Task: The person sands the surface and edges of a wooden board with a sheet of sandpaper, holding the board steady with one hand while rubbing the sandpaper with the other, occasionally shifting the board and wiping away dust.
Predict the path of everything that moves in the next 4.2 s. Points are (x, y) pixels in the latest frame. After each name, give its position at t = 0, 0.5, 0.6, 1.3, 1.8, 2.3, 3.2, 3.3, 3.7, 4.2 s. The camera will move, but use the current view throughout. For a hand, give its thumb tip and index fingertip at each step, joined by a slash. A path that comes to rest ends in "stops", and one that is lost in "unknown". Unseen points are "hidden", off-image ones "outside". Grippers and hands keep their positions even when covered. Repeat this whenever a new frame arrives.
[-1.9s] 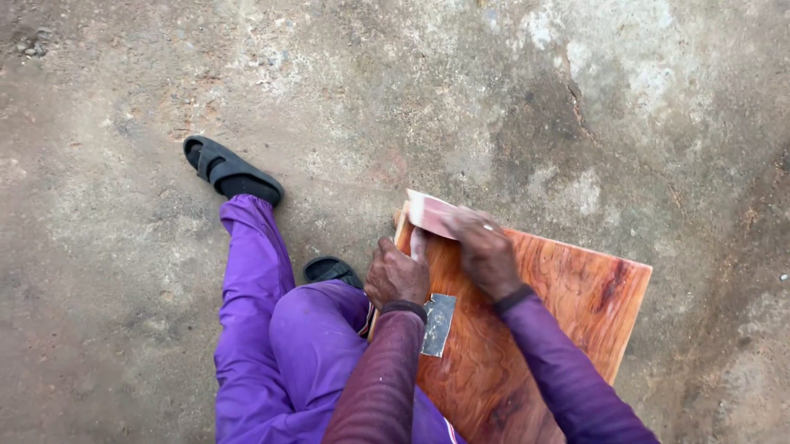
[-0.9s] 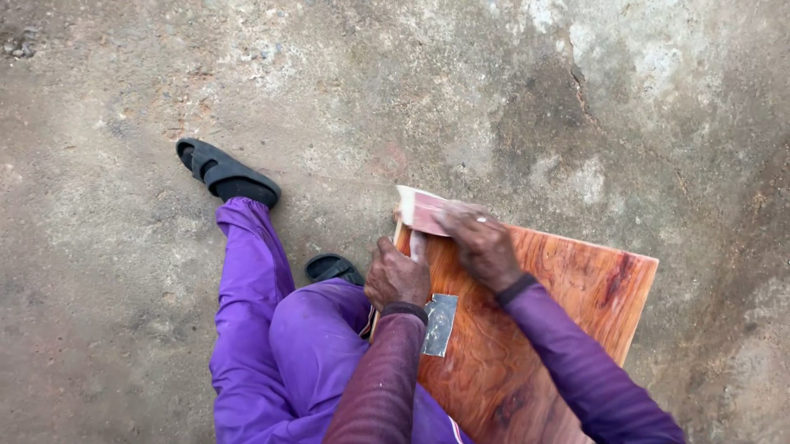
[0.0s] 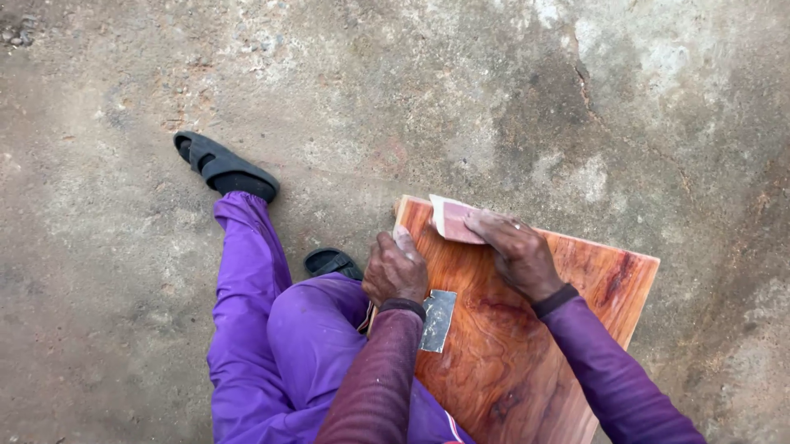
folded reddish sandpaper: (458, 220) (452, 207) (417, 198) (411, 202) (425, 207) (410, 204) (398, 209) (408, 213) (439, 214) (433, 211)
right hand: (496, 235)/(463, 219) (494, 225)/(465, 205) (453, 205)/(431, 197) (449, 211)/(428, 198) (467, 221)/(444, 204) (449, 221)/(428, 204) (432, 230)/(416, 210) (442, 229)/(419, 209) (471, 230)/(449, 212) (471, 226)/(446, 208)

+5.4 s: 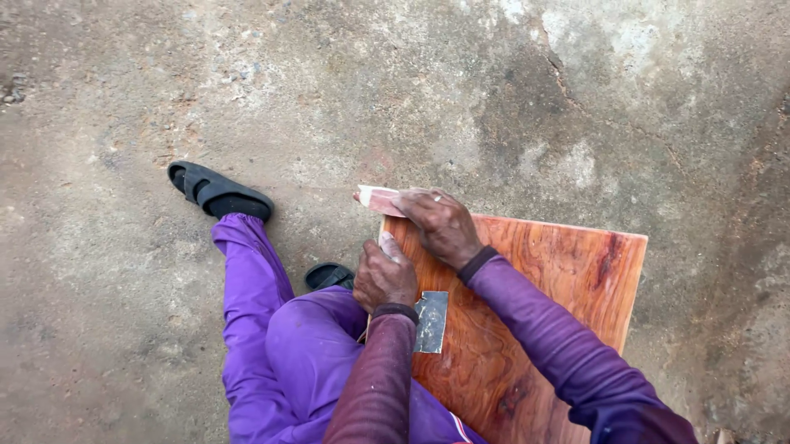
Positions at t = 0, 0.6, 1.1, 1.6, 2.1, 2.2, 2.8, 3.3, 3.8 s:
folded reddish sandpaper: (385, 201) (393, 205) (395, 204) (405, 205) (456, 213) (407, 208) (389, 213) (419, 215) (418, 224)
right hand: (423, 218)/(396, 198) (431, 217)/(405, 203) (418, 209)/(404, 203) (437, 206)/(420, 206) (495, 221)/(471, 213) (442, 216)/(417, 207) (406, 232)/(398, 208) (455, 231)/(431, 212) (455, 238)/(431, 225)

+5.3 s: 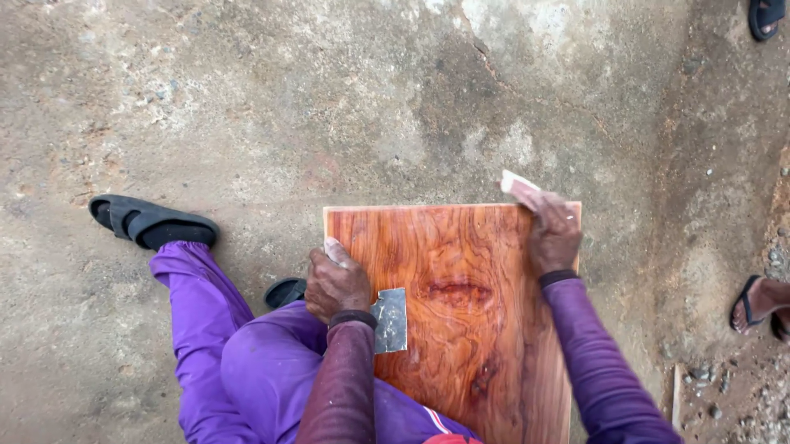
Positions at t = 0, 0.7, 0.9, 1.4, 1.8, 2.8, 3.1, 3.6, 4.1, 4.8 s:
folded reddish sandpaper: (523, 191) (443, 204) (438, 213) (435, 218) (449, 199) (508, 165) (520, 162) (518, 160) (350, 207) (342, 210)
reddish wooden board: (453, 318) (450, 319) (449, 314) (451, 311) (450, 313) (461, 315) (463, 311) (468, 311) (455, 314) (454, 316)
left hand: (331, 242)/(327, 259) (329, 245)/(325, 259) (326, 243)/(323, 262) (329, 238)/(323, 254) (331, 237)/(324, 253) (346, 241)/(325, 222) (391, 226)/(388, 197) (389, 223)/(373, 205) (334, 251)/(325, 266) (332, 247)/(326, 263)
right hand: (531, 207)/(533, 198) (479, 212)/(462, 207) (475, 227)/(460, 214) (473, 232)/(450, 221) (480, 207)/(464, 200) (520, 182)/(508, 166) (529, 187)/(531, 166) (528, 183)/(531, 166) (375, 210)/(367, 202) (366, 212)/(355, 204)

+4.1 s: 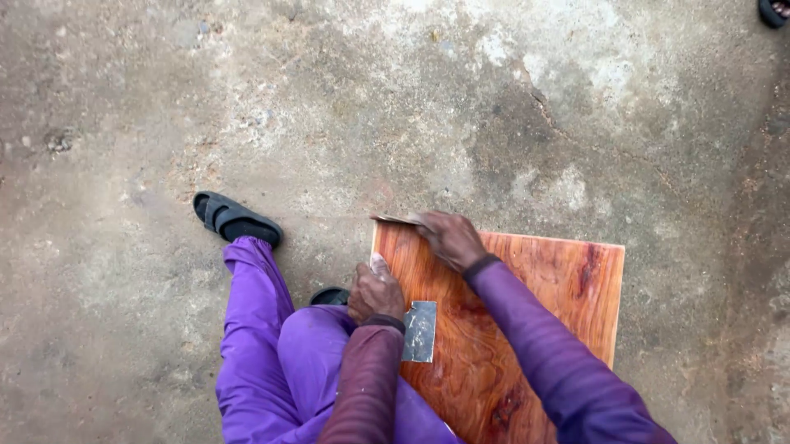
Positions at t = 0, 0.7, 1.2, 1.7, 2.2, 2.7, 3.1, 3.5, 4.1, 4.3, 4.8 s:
folded reddish sandpaper: (400, 221) (392, 223) (378, 218) (381, 218) (386, 219) (395, 218) (395, 221) (385, 213) (354, 218) (408, 214) (401, 220)
right hand: (421, 226)/(415, 219) (413, 227)/(405, 219) (402, 224)/(393, 216) (406, 226)/(395, 212) (409, 227)/(400, 217) (420, 224)/(411, 217) (412, 217)/(412, 210) (405, 215)/(409, 215) (374, 217)/(370, 214) (429, 218)/(426, 222) (426, 229)/(411, 217)

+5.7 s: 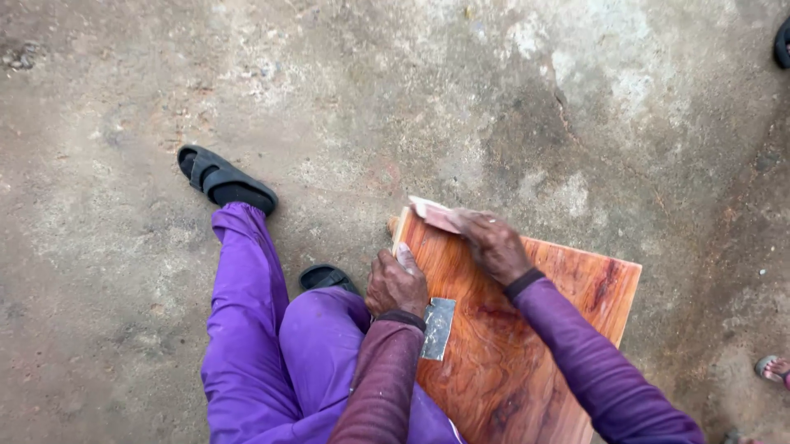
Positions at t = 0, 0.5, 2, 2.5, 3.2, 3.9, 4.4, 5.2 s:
folded reddish sandpaper: (437, 216) (424, 215) (422, 209) (418, 205) (423, 208) (418, 214) (426, 214) (523, 191)
right hand: (471, 229)/(450, 216) (457, 233)/(442, 215) (444, 233)/(434, 210) (446, 226)/(428, 206) (448, 234)/(432, 210) (443, 235)/(433, 216) (451, 243)/(435, 217) (532, 221)/(531, 210)

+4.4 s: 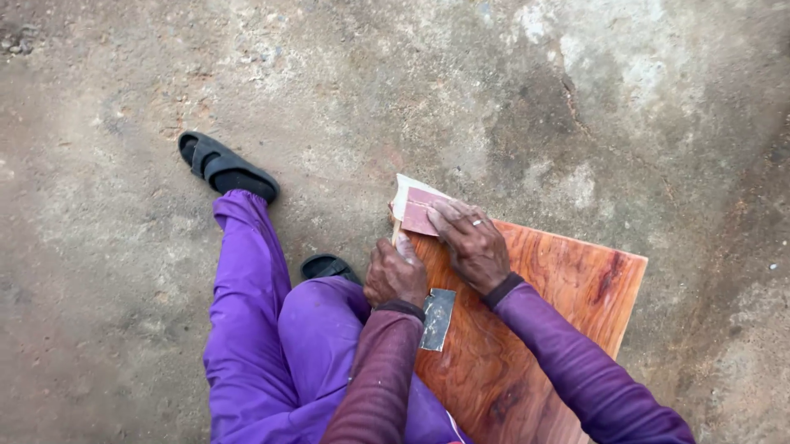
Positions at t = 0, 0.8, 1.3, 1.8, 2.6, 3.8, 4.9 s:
folded reddish sandpaper: (421, 207) (521, 183) (349, 254) (338, 252) (432, 225) (494, 234) (435, 218)
reddish wooden board: (501, 332) (497, 329) (491, 338) (471, 339) (484, 347) stops
left hand: (401, 239)/(387, 250) (397, 237)/(384, 247) (319, 239)/(329, 225) (314, 237)/(321, 224) (428, 225)/(428, 222) (492, 236)/(490, 223) (436, 224)/(426, 211)
right hand: (447, 236)/(430, 210) (530, 213)/(529, 202) (402, 237)/(411, 212) (442, 237)/(444, 218) (574, 232)/(581, 238) (578, 226)/(583, 232) (580, 231)/(581, 241)

